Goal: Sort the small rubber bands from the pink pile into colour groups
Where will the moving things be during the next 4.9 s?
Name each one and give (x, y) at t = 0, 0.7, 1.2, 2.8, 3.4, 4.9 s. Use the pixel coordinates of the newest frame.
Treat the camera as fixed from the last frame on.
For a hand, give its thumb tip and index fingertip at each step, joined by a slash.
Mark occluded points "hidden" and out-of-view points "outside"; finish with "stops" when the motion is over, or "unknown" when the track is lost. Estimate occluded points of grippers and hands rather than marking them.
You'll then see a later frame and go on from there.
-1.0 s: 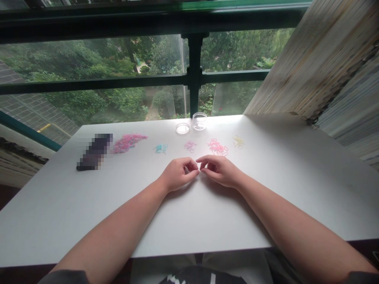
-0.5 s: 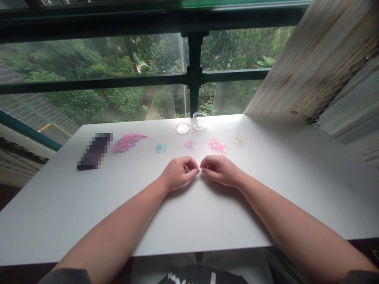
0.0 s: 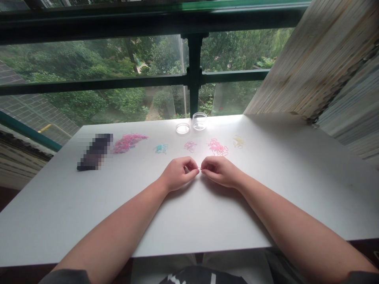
small pink rubber band: (200, 170) (201, 170) (200, 170) (201, 171) (201, 170) (220, 148)
right hand: (205, 172)/(205, 173) (206, 172)/(205, 174) (206, 173)/(205, 174) (206, 172)/(205, 173) (205, 171)/(205, 173) (224, 149)/(222, 151)

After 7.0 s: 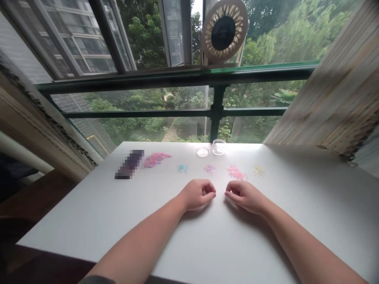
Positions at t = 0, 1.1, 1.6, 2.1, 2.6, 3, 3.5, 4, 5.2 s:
small pink rubber band: hidden hidden hidden hidden hidden hidden hidden (154, 160) (223, 184)
left hand: (214, 194)/(214, 195) (157, 163)/(160, 161) (156, 163)/(158, 162) (158, 164)/(160, 161) (158, 161)/(160, 160) (156, 160)/(158, 159) (155, 160)/(156, 159) (154, 159)/(156, 158) (223, 184)/(222, 183)
right hand: (227, 194)/(229, 198) (225, 193)/(228, 198) (226, 192)/(228, 197) (226, 193)/(228, 198) (226, 193)/(227, 197) (226, 193)/(227, 197) (226, 193)/(228, 197) (226, 193)/(228, 197) (224, 187)/(228, 187)

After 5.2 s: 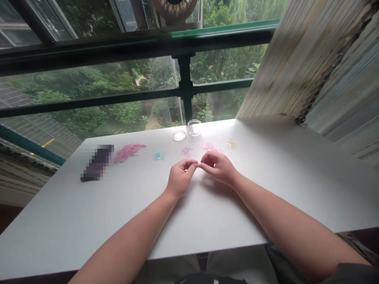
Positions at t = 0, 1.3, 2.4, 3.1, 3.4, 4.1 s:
left hand: (198, 165)/(198, 164) (197, 169)/(199, 169) (195, 169)/(197, 170) (197, 169)/(199, 170) (199, 171)/(199, 171) (197, 172)/(196, 174)
right hand: (200, 166)/(203, 167) (198, 174)/(201, 170) (200, 171)/(200, 171) (198, 171)/(197, 169) (200, 171)/(202, 172) (204, 173)/(205, 174)

